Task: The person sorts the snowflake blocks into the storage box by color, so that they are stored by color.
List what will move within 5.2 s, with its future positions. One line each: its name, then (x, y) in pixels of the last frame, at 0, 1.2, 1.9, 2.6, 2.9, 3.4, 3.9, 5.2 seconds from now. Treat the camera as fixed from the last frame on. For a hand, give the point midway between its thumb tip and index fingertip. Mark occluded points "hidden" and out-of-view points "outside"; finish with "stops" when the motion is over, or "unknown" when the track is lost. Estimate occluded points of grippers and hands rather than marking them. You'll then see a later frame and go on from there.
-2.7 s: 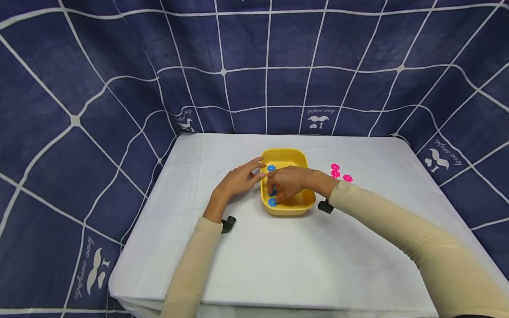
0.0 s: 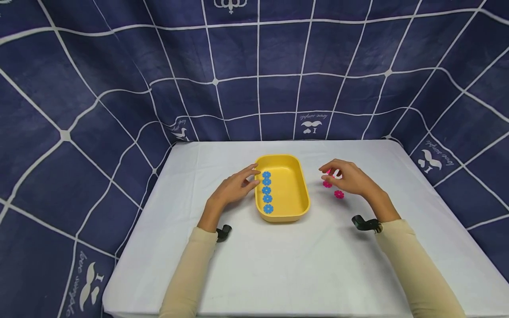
pink snowflake block: (327, 184) (327, 184) (327, 184) (326, 185) (326, 185) (329, 175) (331, 170) (308, 168)
right hand: (321, 176) (328, 181) (327, 187) (326, 188) (328, 187) (330, 178) (333, 171) (309, 170)

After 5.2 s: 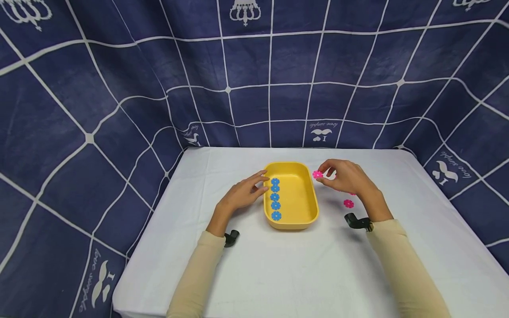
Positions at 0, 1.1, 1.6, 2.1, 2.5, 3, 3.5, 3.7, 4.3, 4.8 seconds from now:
pink snowflake block: (317, 175) (286, 172) (282, 171) (282, 174) (283, 176) (284, 180) stops
right hand: (319, 177) (285, 174) (282, 173) (282, 176) (283, 178) (282, 182) (283, 182) (283, 182) (280, 174) (277, 166)

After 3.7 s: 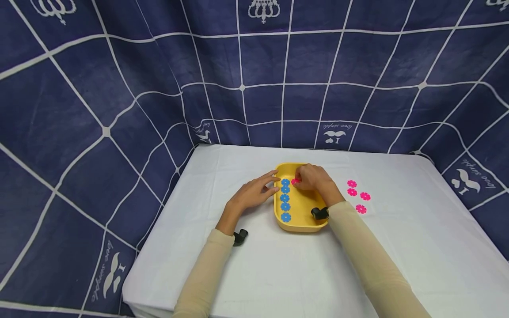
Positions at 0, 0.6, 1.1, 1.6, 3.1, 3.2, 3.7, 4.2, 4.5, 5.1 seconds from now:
right hand: (294, 183) (292, 175) (289, 167) (306, 164) (362, 174) (365, 173) (369, 178) (368, 192) stops

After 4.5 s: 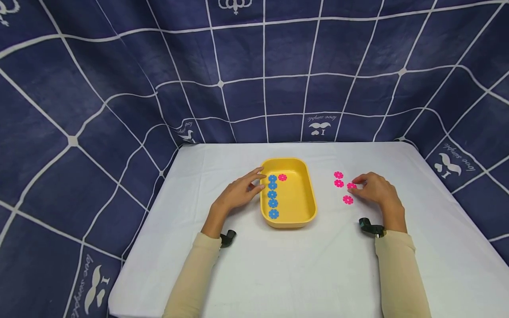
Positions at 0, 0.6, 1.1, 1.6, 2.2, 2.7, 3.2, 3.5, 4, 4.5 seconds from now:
pink snowflake block: (352, 186) (352, 186) (355, 174) (360, 166) (350, 163) (327, 160) (300, 158) (287, 160) (285, 165) (283, 173)
right hand: (353, 189) (354, 188) (357, 177) (361, 167) (351, 164) (328, 161) (300, 160) (287, 161) (284, 167) (282, 175)

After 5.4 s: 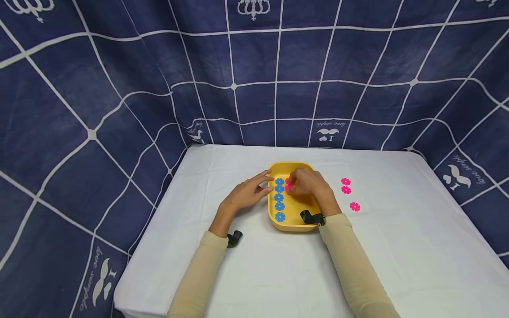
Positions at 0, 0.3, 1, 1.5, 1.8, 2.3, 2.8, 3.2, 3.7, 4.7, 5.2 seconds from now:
right hand: (286, 189) (287, 191) (287, 190) (285, 189) (284, 189) (283, 185) (282, 180) (279, 176) (278, 172) (311, 161) (339, 158)

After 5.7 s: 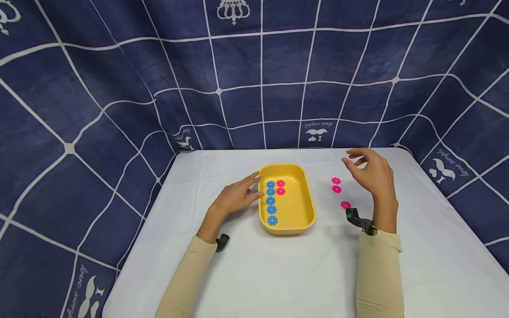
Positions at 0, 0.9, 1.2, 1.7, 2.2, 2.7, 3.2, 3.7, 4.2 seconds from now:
right hand: (347, 155) (346, 165) (344, 171) (340, 181) (338, 188) (338, 190) (338, 191) (337, 189) (338, 182)

